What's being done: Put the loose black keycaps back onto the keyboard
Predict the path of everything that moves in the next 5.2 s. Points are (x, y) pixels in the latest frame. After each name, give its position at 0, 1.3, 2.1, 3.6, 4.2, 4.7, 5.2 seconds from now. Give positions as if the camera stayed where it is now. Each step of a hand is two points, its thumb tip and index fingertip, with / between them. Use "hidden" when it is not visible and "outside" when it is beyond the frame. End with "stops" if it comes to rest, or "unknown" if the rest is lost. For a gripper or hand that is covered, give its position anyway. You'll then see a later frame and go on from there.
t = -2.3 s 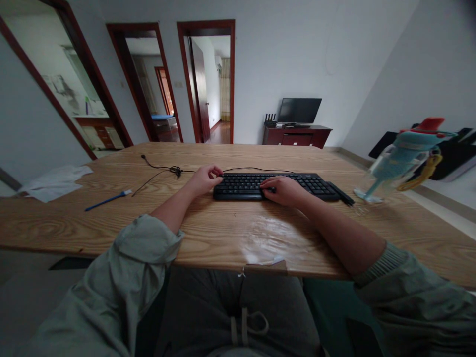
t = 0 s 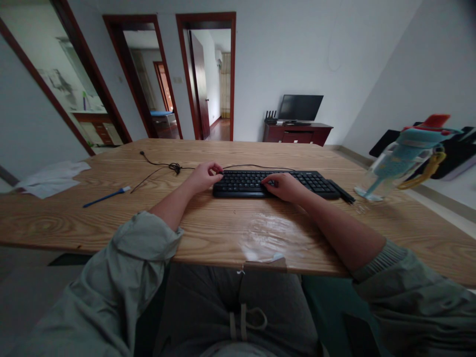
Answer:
left hand: (222, 177)/(222, 173) (221, 177)/(222, 174) (222, 177)/(222, 173) (247, 171)/(244, 169) (252, 182)/(255, 170) (263, 186)/(266, 185) (262, 185)/(265, 186)
right hand: (267, 186)/(262, 184) (268, 192)/(260, 188) (268, 188)/(264, 185) (262, 193)/(255, 188) (269, 183)/(262, 173) (278, 174)/(274, 164) (279, 175)/(274, 166)

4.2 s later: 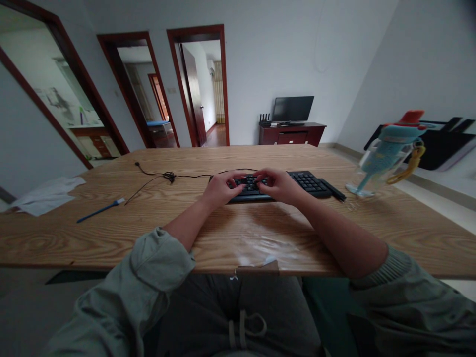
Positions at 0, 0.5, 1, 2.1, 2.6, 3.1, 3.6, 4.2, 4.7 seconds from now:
left hand: (243, 186)/(246, 174) (255, 189)/(259, 188) (255, 188)/(258, 190) (255, 190)/(258, 187) (254, 189)/(258, 188) (252, 191)/(259, 193) (247, 192)/(257, 190) (246, 189)/(256, 187) (251, 191)/(258, 189)
right hand: (260, 187)/(253, 177) (269, 177)/(265, 167) (270, 178)/(265, 169) (270, 178)/(265, 171) (270, 179)/(265, 171) (270, 179)/(265, 173) (266, 190)/(261, 184) stops

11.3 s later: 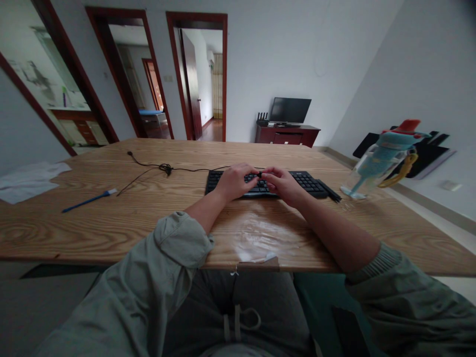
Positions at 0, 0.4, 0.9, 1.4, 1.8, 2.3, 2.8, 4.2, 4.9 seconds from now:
small black keycap: (260, 174) (257, 179) (257, 179) (256, 178) (256, 179) (260, 186) (260, 186) hidden hidden
left hand: (257, 178)/(259, 175) (255, 183)/(256, 179) (254, 184)/(255, 179) (254, 181)/(255, 177) (255, 182)/(255, 180) (248, 180)/(251, 179) (247, 180)/(250, 180) (247, 179)/(250, 179) (258, 196)/(254, 181)
right hand: (263, 176)/(263, 175) (259, 179)/(258, 179) (259, 180)/(259, 178) (258, 182)/(260, 178) (259, 182)/(257, 178) (264, 186)/(260, 185) (264, 187)/(259, 186) (265, 191)/(260, 190) (287, 173)/(285, 168)

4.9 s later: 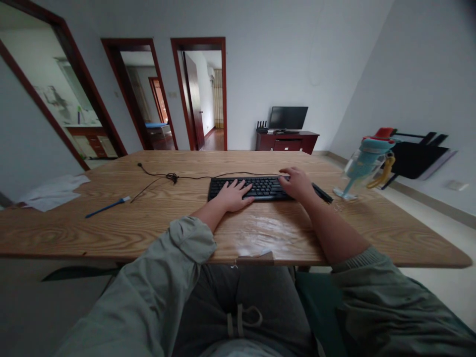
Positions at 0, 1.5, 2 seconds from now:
black keyboard: (261, 188) (247, 202) (246, 202)
left hand: (255, 199)/(252, 186) (206, 201)/(200, 193) (233, 200)/(226, 187)
right hand: (282, 178)/(280, 173) (278, 202)/(277, 197) (277, 199)/(280, 188)

